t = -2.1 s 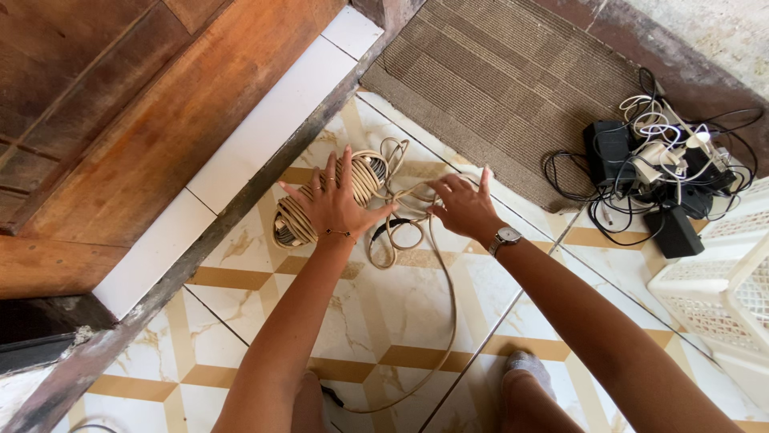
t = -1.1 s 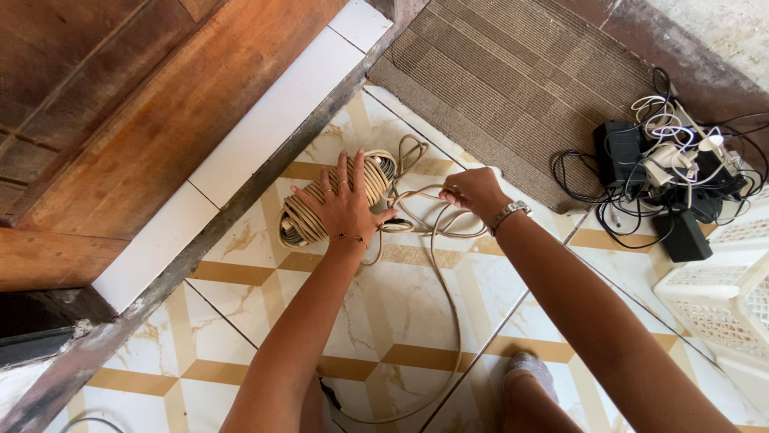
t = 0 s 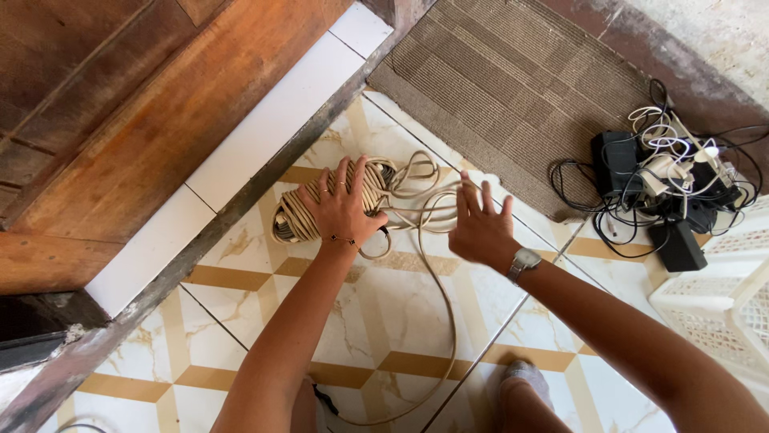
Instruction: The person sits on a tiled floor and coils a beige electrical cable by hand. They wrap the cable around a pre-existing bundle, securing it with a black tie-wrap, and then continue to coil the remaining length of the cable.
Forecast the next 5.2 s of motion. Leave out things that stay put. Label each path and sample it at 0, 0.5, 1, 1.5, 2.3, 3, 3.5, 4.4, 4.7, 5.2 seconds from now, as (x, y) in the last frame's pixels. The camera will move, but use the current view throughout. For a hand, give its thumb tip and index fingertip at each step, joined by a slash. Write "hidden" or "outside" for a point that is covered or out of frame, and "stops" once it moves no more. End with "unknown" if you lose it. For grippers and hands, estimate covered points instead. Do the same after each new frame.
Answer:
coiled beige electrical cable: (333, 200) (332, 198) (327, 194) (329, 195) (331, 190) (334, 194) (336, 199) (351, 228) (342, 212) (337, 209)
left hand: (383, 219)/(363, 157) (381, 215)/(362, 154) (376, 219)/(365, 156) (384, 198)/(364, 152) (383, 192)/(360, 149) (382, 198)/(362, 149) (365, 216)/(353, 159) (379, 223)/(333, 154) (371, 221)/(344, 168) (351, 208)/(345, 167)
right hand: (452, 224)/(461, 184) (470, 150)/(464, 164) (446, 265)/(461, 261) (464, 166)/(453, 158) (580, 282)/(554, 263) (381, 193)/(391, 173) (386, 208)/(392, 213) (391, 202)/(401, 214) (368, 181)/(387, 212) (379, 198)/(376, 193)

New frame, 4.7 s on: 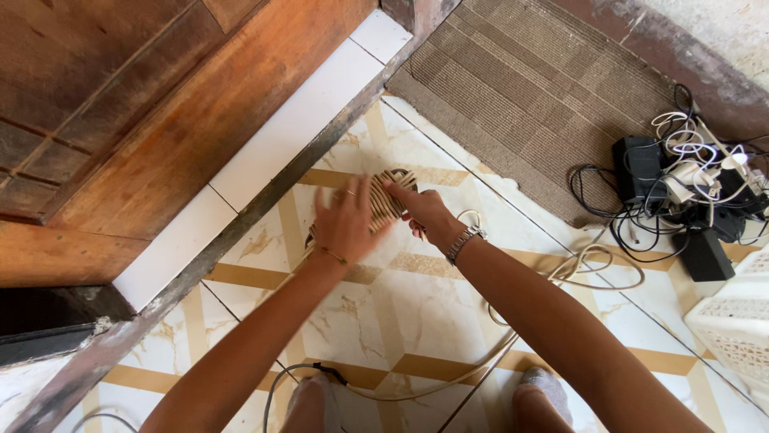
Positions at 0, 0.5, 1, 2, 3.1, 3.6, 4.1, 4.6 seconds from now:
coiled beige electrical cable: (362, 214) (357, 211) (351, 204) (358, 213) (443, 229) (424, 212) (423, 207) (424, 204)
left hand: (390, 224)/(364, 170) (369, 210)/(365, 170) (372, 219)/(371, 163) (371, 222)/(353, 164) (468, 248)/(453, 182) (445, 236)/(454, 171) (441, 230)/(459, 167) (439, 228)/(456, 163)
right hand: (387, 184)/(405, 215) (398, 201)/(395, 196) (401, 203)/(392, 193) (394, 207)/(378, 181) (493, 239)/(485, 211) (464, 197)/(459, 177) (475, 221)/(479, 209) (510, 205)/(496, 222)

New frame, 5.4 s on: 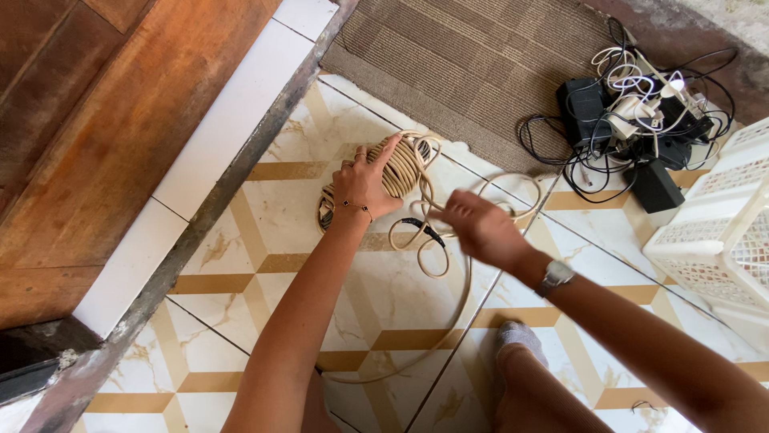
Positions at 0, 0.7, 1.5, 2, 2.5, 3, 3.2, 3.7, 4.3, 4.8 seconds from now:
coiled beige electrical cable: (375, 180) (375, 181) (374, 180) (373, 179) (372, 175) (369, 172) (357, 168) (362, 169) (362, 177) (350, 191)
left hand: (393, 202)/(397, 133) (398, 201)/(398, 132) (396, 201)/(398, 131) (395, 201)/(396, 130) (392, 197)/(392, 125) (390, 192)/(385, 123) (382, 189)/(380, 120) (380, 186)/(379, 119) (376, 200)/(372, 126) (370, 202)/(343, 117)
right hand: (448, 226)/(429, 214) (426, 181)/(433, 165) (445, 165)/(423, 201) (447, 226)/(437, 212) (547, 179)/(555, 191) (632, 219)/(640, 232) (626, 220)/(629, 233) (475, 142)/(477, 141) (409, 172)/(414, 193) (392, 168)/(399, 183)

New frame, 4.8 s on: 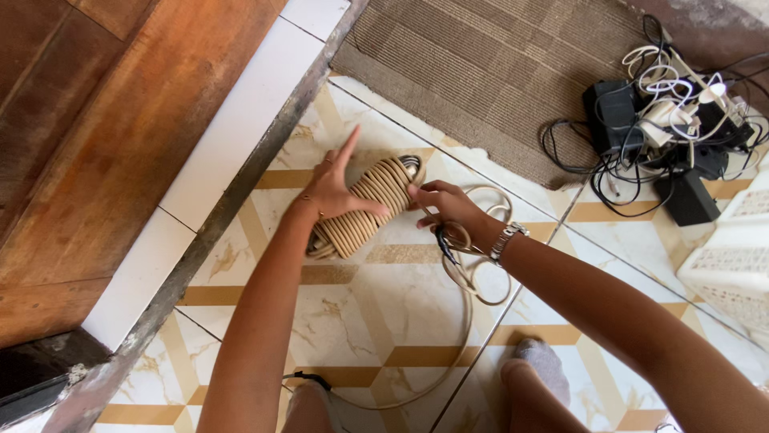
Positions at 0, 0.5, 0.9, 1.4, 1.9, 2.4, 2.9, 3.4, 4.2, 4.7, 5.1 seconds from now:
coiled beige electrical cable: (364, 207) (340, 181) (339, 181) (348, 195) (350, 199) (347, 198) (345, 201) (339, 193) (344, 195) stops
left hand: (385, 219)/(356, 127) (372, 193)/(359, 128) (370, 202)/(356, 133) (376, 200)/(343, 131) (383, 200)/(365, 143) (383, 203)/(364, 143) (383, 208)/(368, 144) (370, 202)/(358, 138) (385, 191)/(362, 142) stops
right hand: (409, 184)/(415, 197) (380, 156)/(385, 175) (420, 182)/(410, 199) (431, 201)/(433, 223) (420, 193)/(427, 162) (456, 134)/(446, 139) (451, 224)/(442, 196) (545, 201)/(532, 183) (546, 225)/(546, 217) (603, 218)/(585, 207) (625, 300)/(605, 290)

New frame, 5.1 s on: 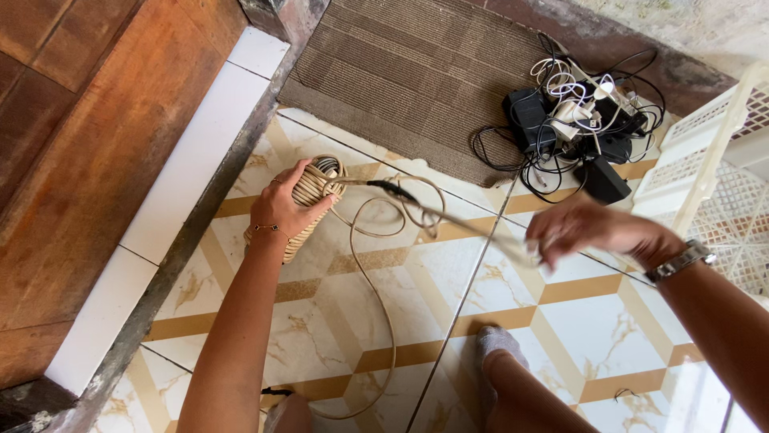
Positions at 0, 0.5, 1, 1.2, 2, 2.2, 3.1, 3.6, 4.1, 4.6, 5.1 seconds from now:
right hand: (544, 266)/(529, 261) (558, 165)/(564, 140) (554, 226)/(582, 234) (581, 228)/(574, 186) (522, 222)/(529, 217) (515, 240)/(529, 199) (403, 185)/(415, 186) (464, 317)/(475, 321) (405, 188)/(425, 199) (414, 149)/(407, 146) (480, 170)/(461, 117)

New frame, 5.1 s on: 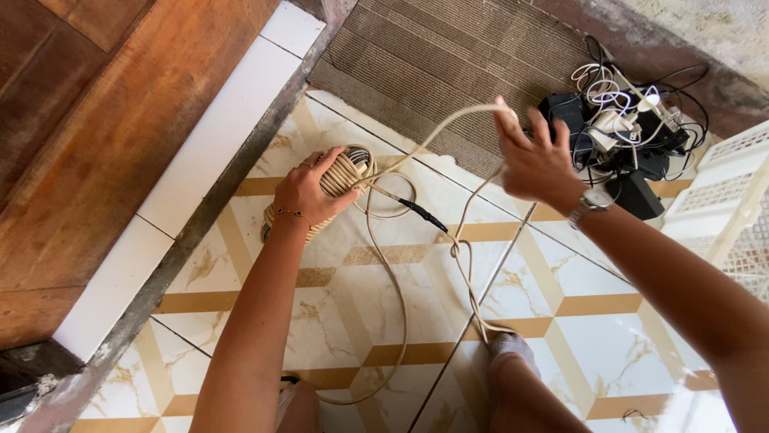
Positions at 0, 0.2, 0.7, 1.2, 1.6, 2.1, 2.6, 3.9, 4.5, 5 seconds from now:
left hand: (355, 195)/(342, 146) (354, 191)/(342, 145) (356, 198)/(349, 149) (357, 199)/(351, 149) (357, 197)/(348, 149) (358, 193)/(348, 147) (357, 194)/(350, 149) (355, 198)/(349, 149) (357, 200)/(343, 145) (356, 184)/(326, 140)
right hand: (512, 172)/(499, 115) (470, 154)/(478, 80) (527, 195)/(549, 190) (510, 175)/(505, 170) (469, 178)/(479, 164) (429, 189)/(411, 182) (461, 255)/(456, 255) (408, 183)/(403, 153) (613, 157)/(609, 156) (465, 213)/(461, 203)

